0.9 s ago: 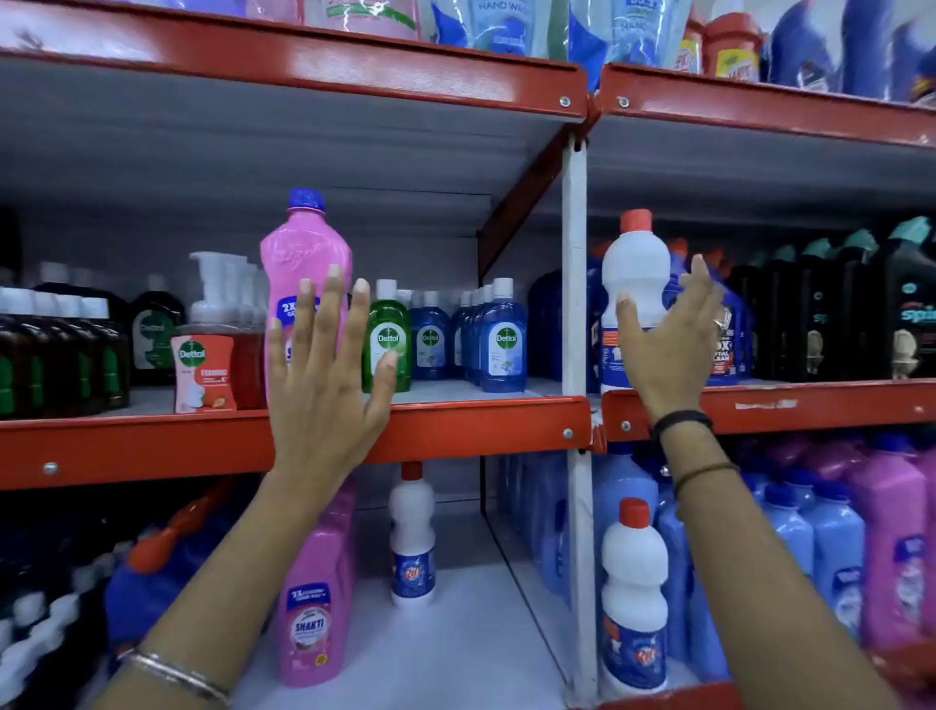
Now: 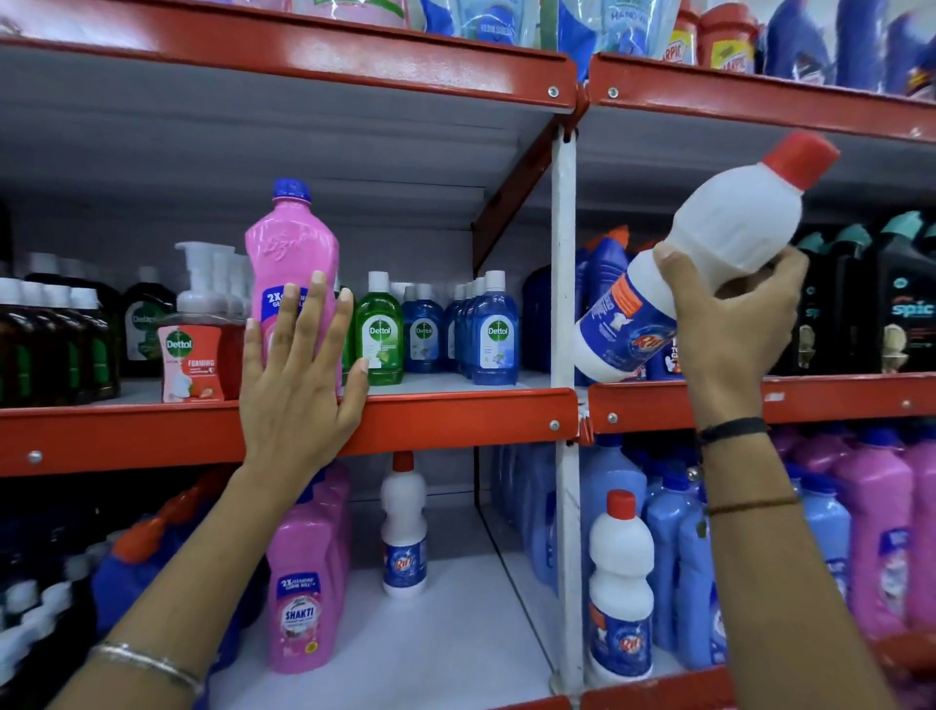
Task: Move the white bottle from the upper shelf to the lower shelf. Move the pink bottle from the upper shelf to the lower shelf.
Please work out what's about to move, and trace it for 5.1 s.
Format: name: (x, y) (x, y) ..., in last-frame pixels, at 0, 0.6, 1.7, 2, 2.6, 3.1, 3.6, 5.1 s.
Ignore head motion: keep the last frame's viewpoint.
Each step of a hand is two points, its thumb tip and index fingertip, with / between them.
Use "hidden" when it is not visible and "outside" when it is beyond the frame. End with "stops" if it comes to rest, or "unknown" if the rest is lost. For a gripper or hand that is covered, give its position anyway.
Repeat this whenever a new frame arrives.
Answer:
white bottle with red cap: (702, 261) (444, 534) (402, 546) (400, 548) (393, 538) stops
white bottle with red cap: (620, 589) (620, 589) (620, 589) (620, 589) (620, 589) (620, 579) (593, 576) (394, 601)
right hand: (667, 240)/(739, 238) (418, 554)/(478, 497) (376, 541)/(427, 523) (374, 543)/(426, 525) (603, 547)/(646, 529) (596, 574)/(651, 558) (564, 558)/(620, 532) (368, 590)/(426, 562)

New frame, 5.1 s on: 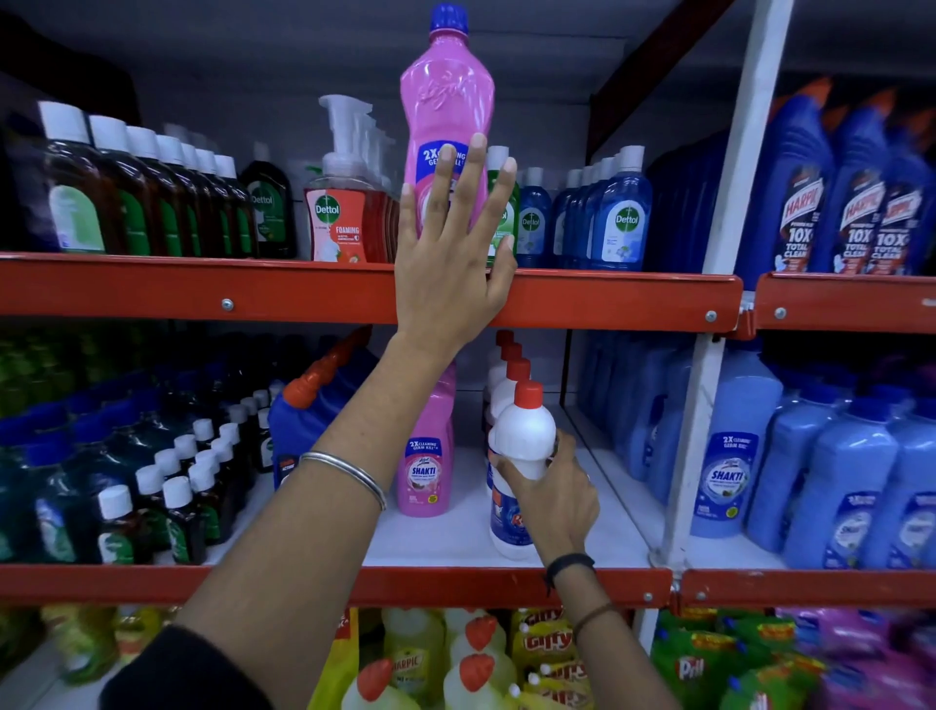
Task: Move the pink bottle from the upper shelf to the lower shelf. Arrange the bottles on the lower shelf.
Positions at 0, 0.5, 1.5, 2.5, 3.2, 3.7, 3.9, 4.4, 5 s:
pink bottle with blue cap: (446, 132) (446, 132) (575, 95) (418, 465) stops
left hand: (499, 235)/(499, 161) (399, 260)/(375, 187) (366, 261)/(341, 188) (366, 262)/(346, 193) (366, 282)/(354, 220) (495, 444)/(505, 419) (477, 467)/(499, 444) (466, 463)/(497, 447) (359, 482)/(383, 455)
right hand: (495, 457)/(545, 440) (509, 349)/(552, 321) (462, 119)/(586, 126) (372, 483)/(451, 456) (388, 500)/(456, 460) (606, 481)/(562, 463) (597, 479)/(546, 471) (603, 475)/(545, 473) (503, 476)/(452, 462)

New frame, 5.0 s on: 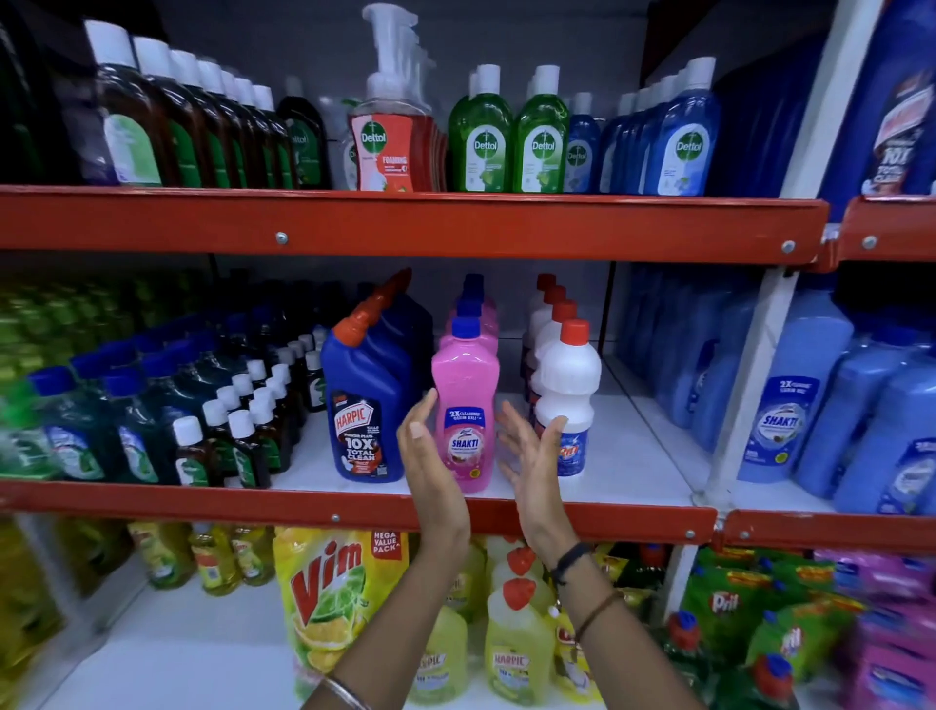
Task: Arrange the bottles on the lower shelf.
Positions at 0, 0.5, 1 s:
left hand: (414, 415)/(434, 392) (403, 411)/(437, 389) (341, 436)/(360, 398)
right hand: (556, 412)/(499, 401) (533, 423)/(489, 408) (475, 447)/(448, 419)

